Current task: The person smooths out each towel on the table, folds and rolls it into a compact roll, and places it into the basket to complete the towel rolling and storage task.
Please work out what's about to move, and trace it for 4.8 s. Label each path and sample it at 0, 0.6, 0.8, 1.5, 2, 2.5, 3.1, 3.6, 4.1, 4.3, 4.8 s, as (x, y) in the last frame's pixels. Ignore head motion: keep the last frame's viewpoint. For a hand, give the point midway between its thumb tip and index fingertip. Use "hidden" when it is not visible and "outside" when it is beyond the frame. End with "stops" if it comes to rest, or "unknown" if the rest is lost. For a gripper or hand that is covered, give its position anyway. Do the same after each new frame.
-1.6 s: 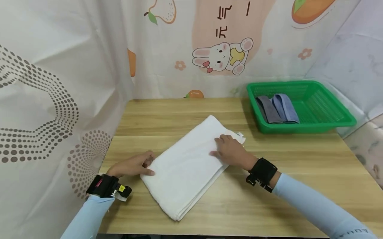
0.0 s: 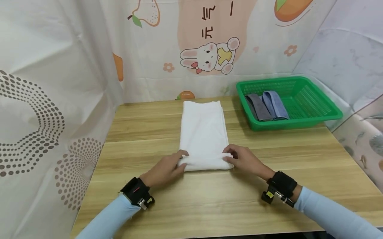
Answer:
white towel: (204, 137) (204, 136) (204, 135) (205, 136) (204, 136) (205, 141) (205, 139) (205, 147) (205, 144) stops
left hand: (191, 162) (192, 164) (190, 161) (190, 154) (190, 156) (190, 147) (191, 154) (190, 151) (192, 150) (192, 155) (191, 149)
right hand: (227, 158) (227, 165) (228, 160) (227, 153) (227, 155) (228, 145) (226, 153) (228, 150) (228, 144) (226, 145) (224, 145)

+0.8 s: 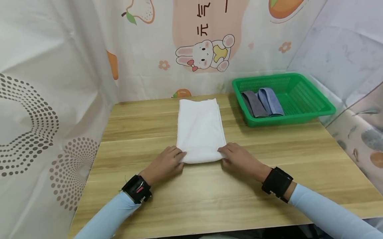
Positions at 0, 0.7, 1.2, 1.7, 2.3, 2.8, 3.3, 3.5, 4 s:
white towel: (200, 133) (202, 134) (201, 133) (202, 138) (202, 137) (202, 144) (202, 142) stops
left hand: (188, 159) (187, 152) (187, 154) (187, 145) (188, 152) (187, 149) (189, 148) (189, 152) (188, 147)
right hand: (225, 157) (224, 151) (224, 152) (225, 142) (223, 150) (225, 147) (224, 141) (223, 143) (220, 142)

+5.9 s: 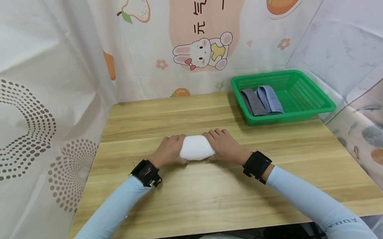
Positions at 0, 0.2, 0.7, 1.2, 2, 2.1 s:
white towel: (197, 147) (197, 145) (195, 143) (195, 143) (202, 119) hidden
left hand: (190, 151) (191, 149) (191, 147) (190, 147) (190, 126) unknown
right hand: (208, 150) (208, 146) (206, 145) (206, 144) (220, 121) unknown

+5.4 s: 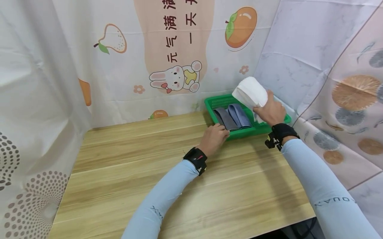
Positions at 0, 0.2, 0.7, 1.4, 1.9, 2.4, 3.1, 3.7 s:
white towel: (251, 94) (252, 95) (254, 95) (253, 96) (254, 97) (252, 99) (252, 101) hidden

